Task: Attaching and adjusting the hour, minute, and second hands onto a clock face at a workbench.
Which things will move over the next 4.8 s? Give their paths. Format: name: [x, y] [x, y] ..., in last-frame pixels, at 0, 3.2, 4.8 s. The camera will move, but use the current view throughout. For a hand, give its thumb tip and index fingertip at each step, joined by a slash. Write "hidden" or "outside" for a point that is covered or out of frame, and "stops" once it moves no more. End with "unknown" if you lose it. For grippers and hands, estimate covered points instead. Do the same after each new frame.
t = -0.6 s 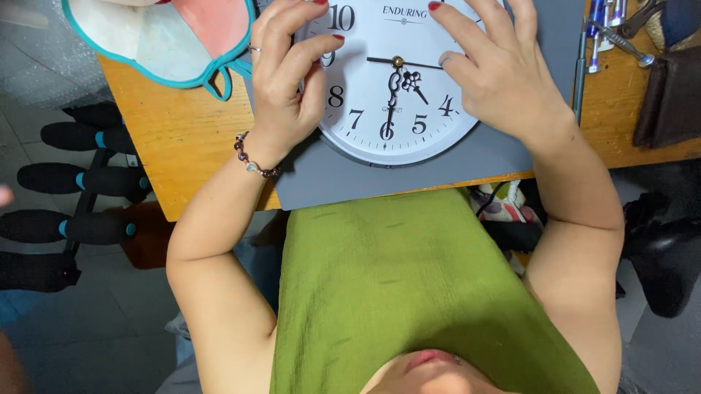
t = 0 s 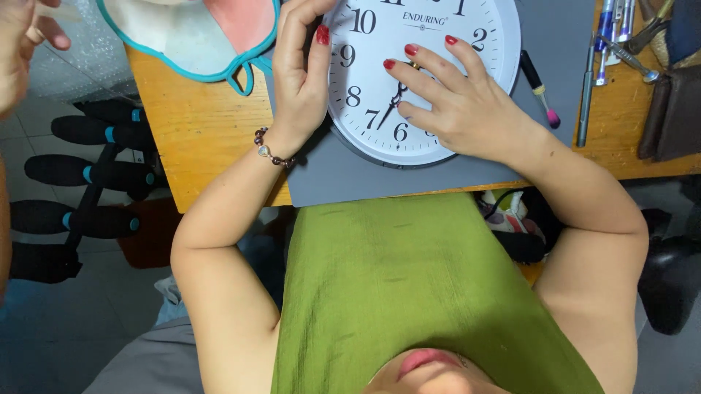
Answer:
round white-faced wall clock: [416, 66] [414, 75] [499, 81]
small brush with pink bristles: [539, 88] [360, 30] hidden
right hand: [428, 92]/[412, 107] [361, 93]/[365, 83] [655, 85]/[651, 55]

